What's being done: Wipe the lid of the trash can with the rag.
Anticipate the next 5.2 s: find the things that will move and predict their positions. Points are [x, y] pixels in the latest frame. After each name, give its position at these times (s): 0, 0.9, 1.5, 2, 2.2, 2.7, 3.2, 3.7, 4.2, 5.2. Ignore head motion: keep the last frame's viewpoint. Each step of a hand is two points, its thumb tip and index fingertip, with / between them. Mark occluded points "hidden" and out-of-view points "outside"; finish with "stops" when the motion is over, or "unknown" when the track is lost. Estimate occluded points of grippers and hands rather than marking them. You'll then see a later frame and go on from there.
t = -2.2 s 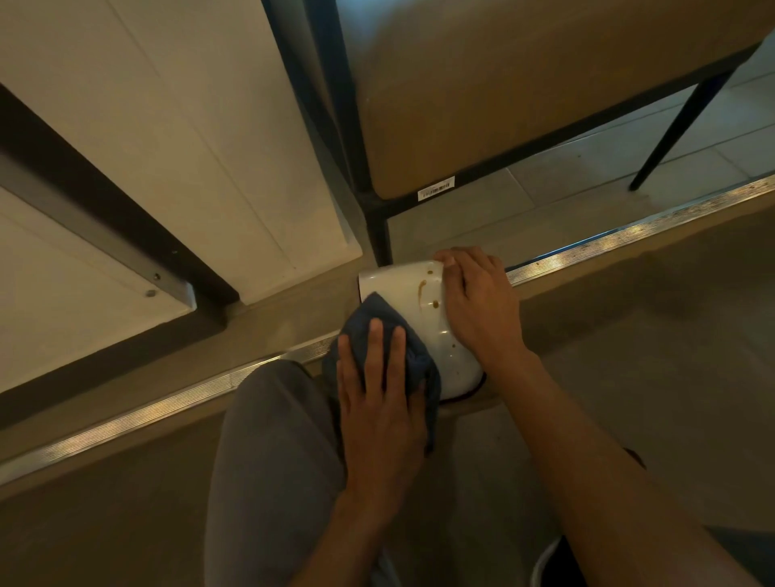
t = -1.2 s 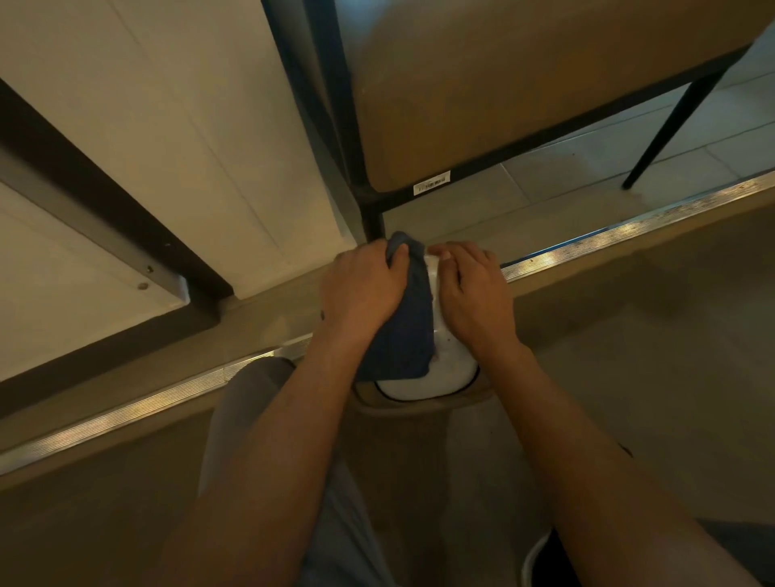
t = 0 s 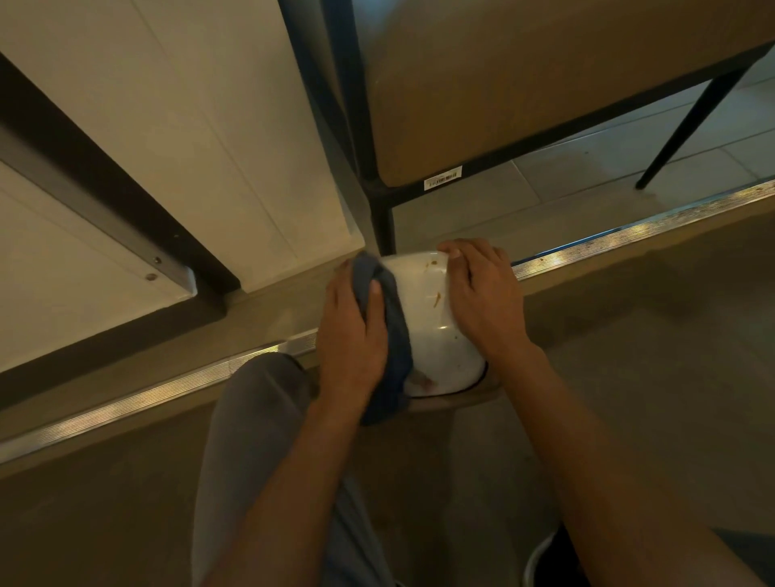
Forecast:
blue rag: [383, 333] [387, 317] [384, 300] [385, 296] [394, 292] [401, 290] [402, 288] [408, 287] [414, 281] [404, 274]
left hand: [373, 283]/[358, 262] [392, 266]/[382, 249] [416, 256]/[427, 243] [427, 248]/[436, 245] [449, 236]/[450, 245] [456, 252]/[473, 240] [454, 258]/[471, 238] [451, 263]/[457, 236] [450, 265]/[463, 239] [439, 249]/[447, 236]
right hand: [457, 255]/[444, 251] [463, 251]/[448, 243] [479, 231]/[480, 213] [487, 231]/[492, 217] [491, 235]/[493, 221] [494, 237]/[498, 223] [496, 235]/[499, 225] [497, 238]/[477, 236] [498, 235]/[500, 219] [492, 234]/[493, 214]

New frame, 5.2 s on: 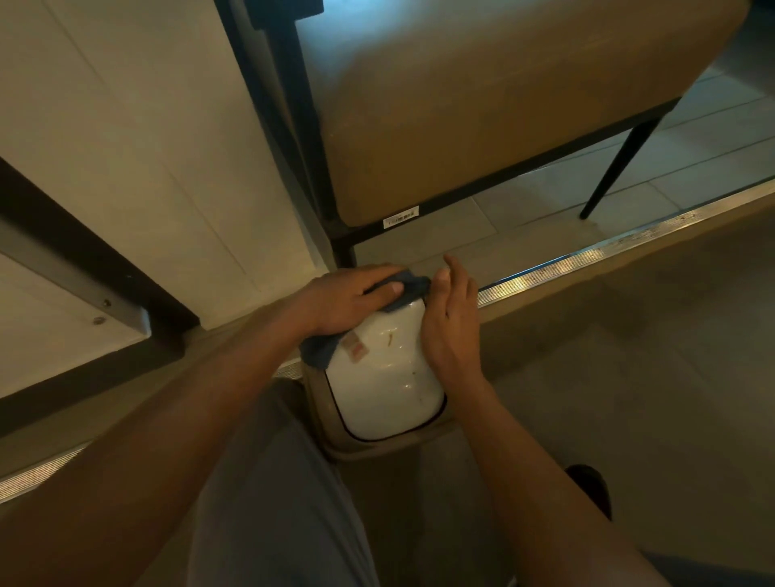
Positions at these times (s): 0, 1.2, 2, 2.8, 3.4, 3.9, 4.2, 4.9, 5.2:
blue rag: [367, 310] [336, 342] [349, 349] [360, 373] [376, 402] [455, 413] [490, 376] [416, 299] [404, 318]
left hand: [399, 285]/[408, 271] [365, 391]/[371, 360] [390, 391]/[395, 363] [366, 390]/[371, 356] [381, 375]/[382, 351] [430, 373]/[435, 350] [355, 306]/[357, 294] [353, 308]/[354, 297] [345, 306]/[350, 297]
right hand: [448, 270]/[449, 251] [401, 280]/[378, 291] [415, 284]/[393, 288] [466, 289]/[456, 272] [396, 401]/[409, 349] [463, 397]/[455, 376] [512, 327]/[505, 312] [408, 312]/[405, 280] [405, 333]/[386, 326]

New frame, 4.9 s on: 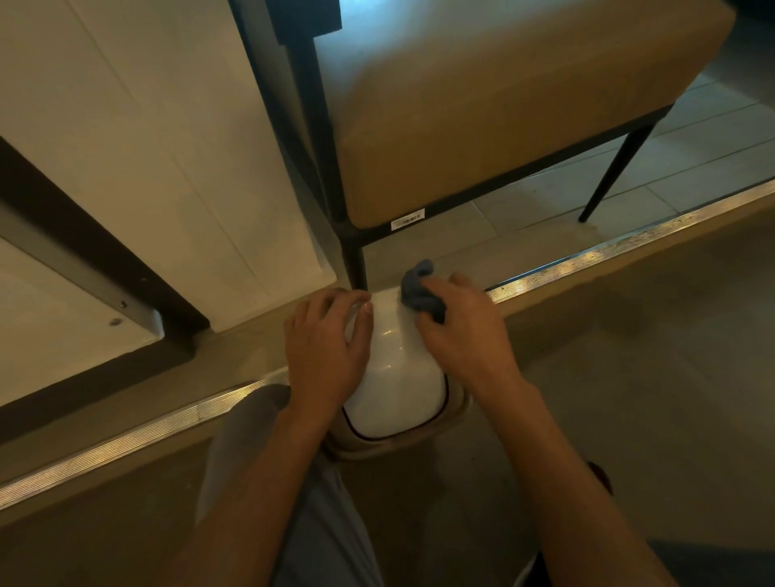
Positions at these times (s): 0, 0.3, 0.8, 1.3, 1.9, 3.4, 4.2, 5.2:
blue rag: [425, 297] [413, 314] [392, 292] [412, 301] [416, 303] [403, 279] [397, 275] [449, 390]
right hand: [417, 309]/[414, 279] [416, 328]/[396, 322] [395, 276]/[386, 280] [419, 304]/[421, 284] [422, 301]/[423, 285] [412, 271]/[406, 272] [408, 267]/[394, 269] [427, 404]/[441, 379]

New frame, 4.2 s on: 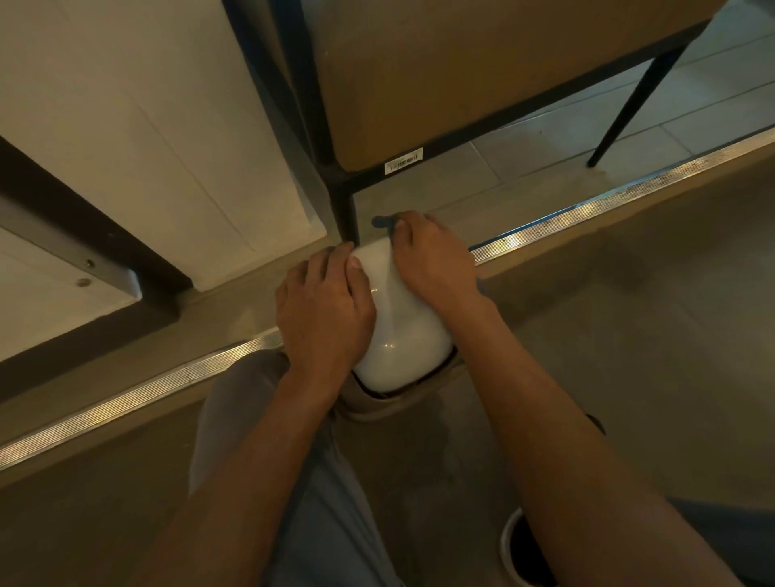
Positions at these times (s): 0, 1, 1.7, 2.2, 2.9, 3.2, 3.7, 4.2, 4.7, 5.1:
blue rag: [392, 226] [449, 350] [437, 311] [428, 299] [424, 297] [437, 294] [430, 302] [438, 310] [443, 295] [425, 302]
right hand: [404, 217]/[389, 220] [425, 364]/[440, 338] [400, 221]/[402, 220] [419, 250]/[424, 232] [421, 243]/[425, 230] [440, 297]/[453, 271] [426, 231]/[415, 235] [429, 227]/[418, 244] [448, 282]/[451, 266] [422, 235]/[417, 226]

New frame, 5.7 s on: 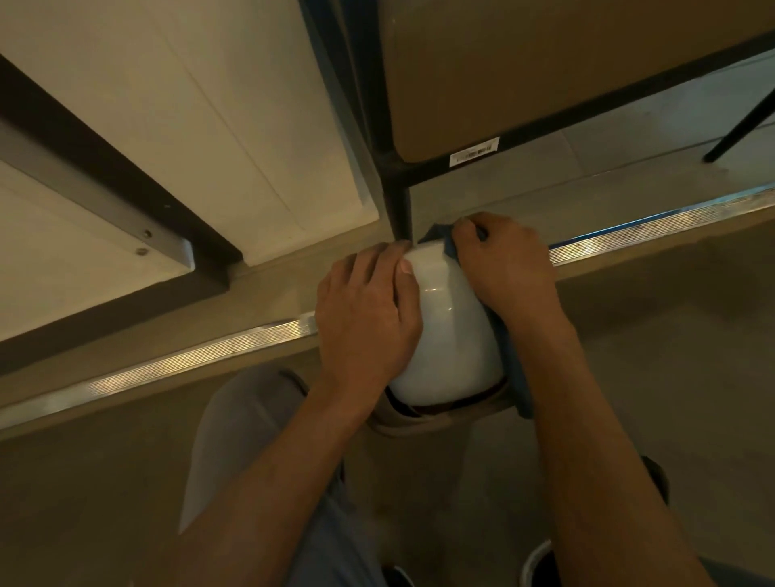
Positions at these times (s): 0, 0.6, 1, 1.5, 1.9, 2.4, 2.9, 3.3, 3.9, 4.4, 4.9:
blue rag: [490, 309] [503, 301] [466, 257] [459, 261] [444, 241] [441, 238] [457, 248] [469, 267] [479, 266] [483, 249] [486, 254]
right hand: [464, 221]/[458, 252] [434, 223]/[448, 253] [480, 254]/[473, 237] [473, 264]/[476, 239] [461, 221]/[453, 239] [456, 222]/[456, 250] [472, 239]/[468, 232] [472, 279]/[484, 248] [486, 278]/[497, 250] [441, 221]/[446, 247] [501, 249]/[489, 243]

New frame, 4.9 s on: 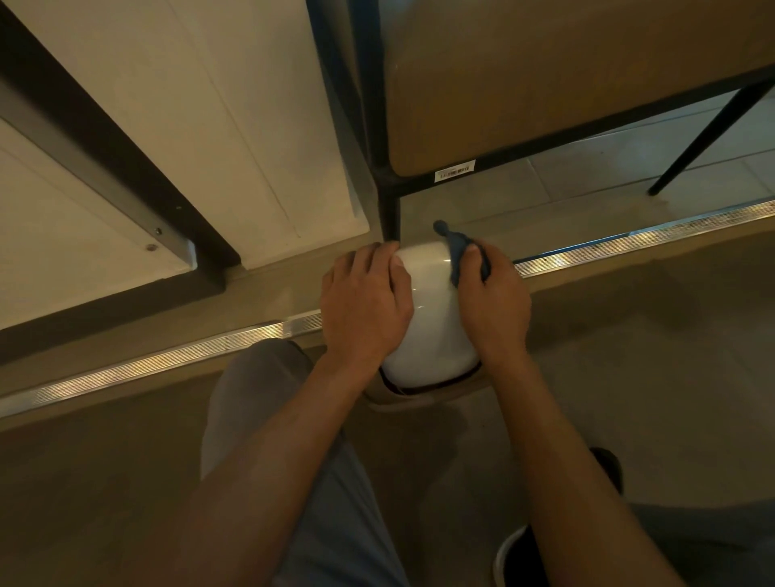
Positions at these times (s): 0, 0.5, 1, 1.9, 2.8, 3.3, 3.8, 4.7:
blue rag: [463, 254] [432, 257] [438, 239] [444, 243] [434, 240] [478, 280] [447, 258] [440, 256]
right hand: [474, 249]/[465, 246] [435, 264]/[435, 243] [453, 228]/[446, 248] [456, 230]/[448, 251] [445, 232]/[441, 244] [488, 286]/[493, 268] [444, 250]/[442, 247] [445, 256]/[442, 248]

